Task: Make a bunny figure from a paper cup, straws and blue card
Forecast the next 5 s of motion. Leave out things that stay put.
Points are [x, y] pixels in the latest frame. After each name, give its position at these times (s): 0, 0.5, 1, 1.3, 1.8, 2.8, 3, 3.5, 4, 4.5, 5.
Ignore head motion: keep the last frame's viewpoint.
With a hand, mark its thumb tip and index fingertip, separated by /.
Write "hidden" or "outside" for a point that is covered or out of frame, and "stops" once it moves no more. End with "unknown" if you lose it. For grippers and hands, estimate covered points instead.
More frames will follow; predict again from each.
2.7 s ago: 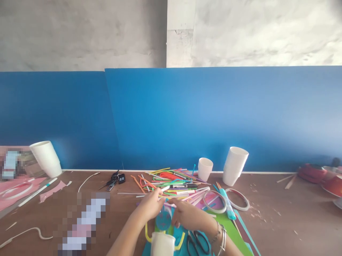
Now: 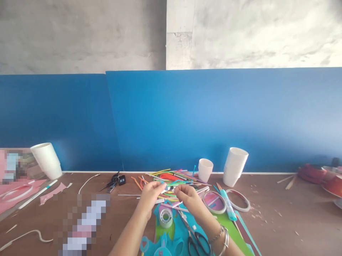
small blue card bunny ear: [164, 186] [167, 186] [170, 187] stops
left hand: [169, 183]/[167, 190] [171, 185]/[170, 191] [173, 185]/[171, 194] [173, 187]/[170, 194] [170, 186]/[168, 193] [171, 186]/[171, 196] stops
right hand: [173, 190]/[177, 196] [171, 190]/[174, 198] [169, 190]/[175, 199] [172, 190]/[175, 197] [175, 188]/[175, 192] [172, 187]/[169, 192] [172, 187]/[169, 193] stops

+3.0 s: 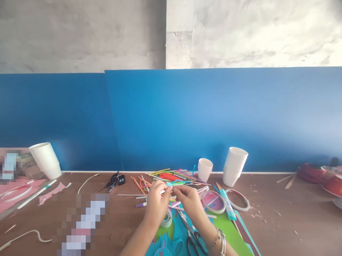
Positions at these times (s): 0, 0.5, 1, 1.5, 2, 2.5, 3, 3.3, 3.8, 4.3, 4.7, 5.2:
paper cup bunny figure with straw arms and blue head: [162, 252] [162, 252] [162, 252] [162, 252] [162, 252] [162, 252] [162, 252] [162, 252] [162, 252] [170, 248] [178, 239] [179, 239]
small blue card bunny ear: [169, 185] [169, 185] [169, 185] [169, 185] [170, 185] [170, 186] [170, 186] [169, 185] [175, 197] [179, 193] stops
left hand: [170, 185]/[170, 195] [170, 185]/[171, 195] [171, 185]/[170, 196] [170, 186]/[169, 196] [170, 186]/[170, 197] [171, 186]/[170, 196] [171, 186]/[171, 196] [168, 187]/[167, 196] [169, 227]/[163, 226] [166, 237]/[169, 220] [171, 207]/[167, 192] [172, 208]/[171, 191]
right hand: [172, 187]/[169, 192] [172, 187]/[169, 192] [173, 188]/[169, 193] [173, 187]/[168, 193] [174, 187]/[169, 194] [175, 189]/[171, 194] [178, 190]/[178, 196] [183, 191]/[182, 195] [177, 195]/[174, 198] [182, 195]/[179, 189] stops

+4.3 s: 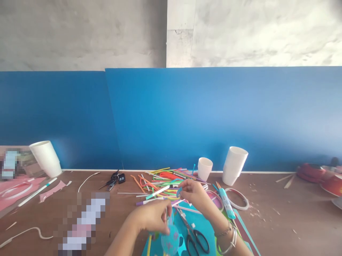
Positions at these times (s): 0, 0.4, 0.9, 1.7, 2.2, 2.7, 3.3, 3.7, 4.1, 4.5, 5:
paper cup bunny figure with straw arms and blue head: [170, 246] [177, 237] stops
left hand: [166, 235]/[169, 218] [171, 206]/[167, 190] [172, 206]/[171, 189] [172, 205]/[169, 196] [172, 204]/[170, 198] [174, 203]/[172, 204] stops
right hand: [182, 193]/[179, 188] [181, 191]/[178, 188] [181, 193]/[178, 190] [180, 193]/[176, 192] [179, 192]/[175, 194] [179, 189]/[174, 190] [181, 187]/[176, 188] [179, 190]/[174, 192] [179, 189]/[174, 191] [181, 188]/[176, 189] [179, 191]/[174, 193]

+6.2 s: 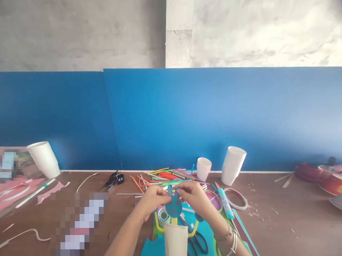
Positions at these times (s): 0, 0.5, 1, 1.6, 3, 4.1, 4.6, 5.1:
paper cup bunny figure with straw arms and blue head: [176, 235] [179, 237] [180, 238] [182, 221] [162, 181] [163, 190] [174, 219] [176, 222]
small blue card bunny ear: [177, 192] [179, 190] [180, 192] [191, 178] [161, 155] [158, 156] [182, 171] [187, 171]
black-handled scissors: [194, 237] [194, 237] [194, 237] [194, 237] [194, 237] [192, 222] [196, 228] [196, 228]
left hand: [172, 199]/[168, 203] [174, 200]/[170, 202] [176, 200]/[171, 203] [169, 191]/[174, 188] [167, 181]/[167, 174] [157, 180]/[169, 181] [162, 205]/[187, 220] [166, 206]/[189, 224]
right hand: [177, 190]/[172, 191] [179, 196]/[173, 185] [176, 198]/[186, 203] [185, 182]/[189, 189] [173, 210]/[175, 219] [208, 238]/[195, 223] [182, 195]/[172, 196] [179, 196]/[170, 191]

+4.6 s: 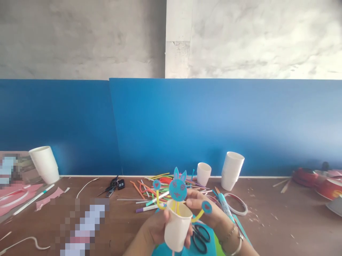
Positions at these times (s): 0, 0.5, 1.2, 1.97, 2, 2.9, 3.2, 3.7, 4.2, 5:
paper cup bunny figure with straw arms and blue head: [177, 223] [179, 227] [182, 215] [162, 188] [161, 189] [166, 193] [169, 195] [170, 195] [165, 190] [176, 213]
small blue card bunny ear: [184, 176] [188, 176] [193, 177] [159, 159] [159, 159] [167, 159] [171, 160] [170, 161] [164, 158] [187, 177]
black-handled scissors: [198, 233] [198, 233] [198, 233] [192, 226] [192, 226] [188, 219] [184, 218] [186, 218] [189, 220] [189, 231]
left hand: [165, 210]/[189, 225] [168, 210]/[191, 229] [183, 213]/[186, 202] [163, 183]/[164, 180] [162, 182]/[164, 180] [169, 188]/[173, 187] [172, 192]/[175, 188] [172, 191]/[175, 188] [165, 187]/[170, 183] [178, 214]/[185, 204]
right hand: [184, 199]/[174, 200] [181, 200]/[171, 196] [184, 198]/[175, 198] [204, 239]/[193, 220] [204, 238]/[193, 220] [191, 236]/[186, 218] [187, 235]/[187, 226] [185, 232]/[187, 228] [194, 230]/[191, 210] [179, 190]/[176, 193]

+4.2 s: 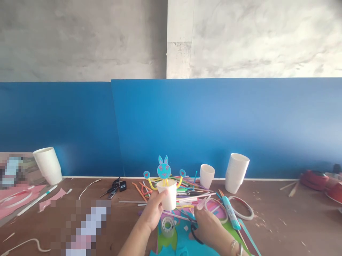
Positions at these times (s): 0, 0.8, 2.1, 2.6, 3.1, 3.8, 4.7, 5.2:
paper cup bunny figure with straw arms and blue head: [167, 193] [179, 217] [173, 203] [173, 208] [173, 197] [168, 192] [169, 192] [157, 181]
small blue card bunny ear: [166, 160] [190, 180] [174, 168] [173, 173] [178, 165] [166, 161] [168, 159] [155, 154]
black-handled scissors: [192, 224] [192, 236] stops
left hand: [168, 190]/[172, 186] [181, 218]/[187, 208] [175, 198]/[178, 187] [172, 191]/[173, 188] [174, 194]/[174, 189] [168, 188]/[169, 181] [169, 189]/[170, 183] [161, 185]/[155, 175]
right hand: [198, 235]/[194, 214] [181, 193]/[178, 196] [177, 199]/[170, 188] [174, 204]/[171, 198] [179, 191]/[173, 186] [170, 208]/[169, 214] [169, 207]/[169, 213] [169, 205]/[167, 202]

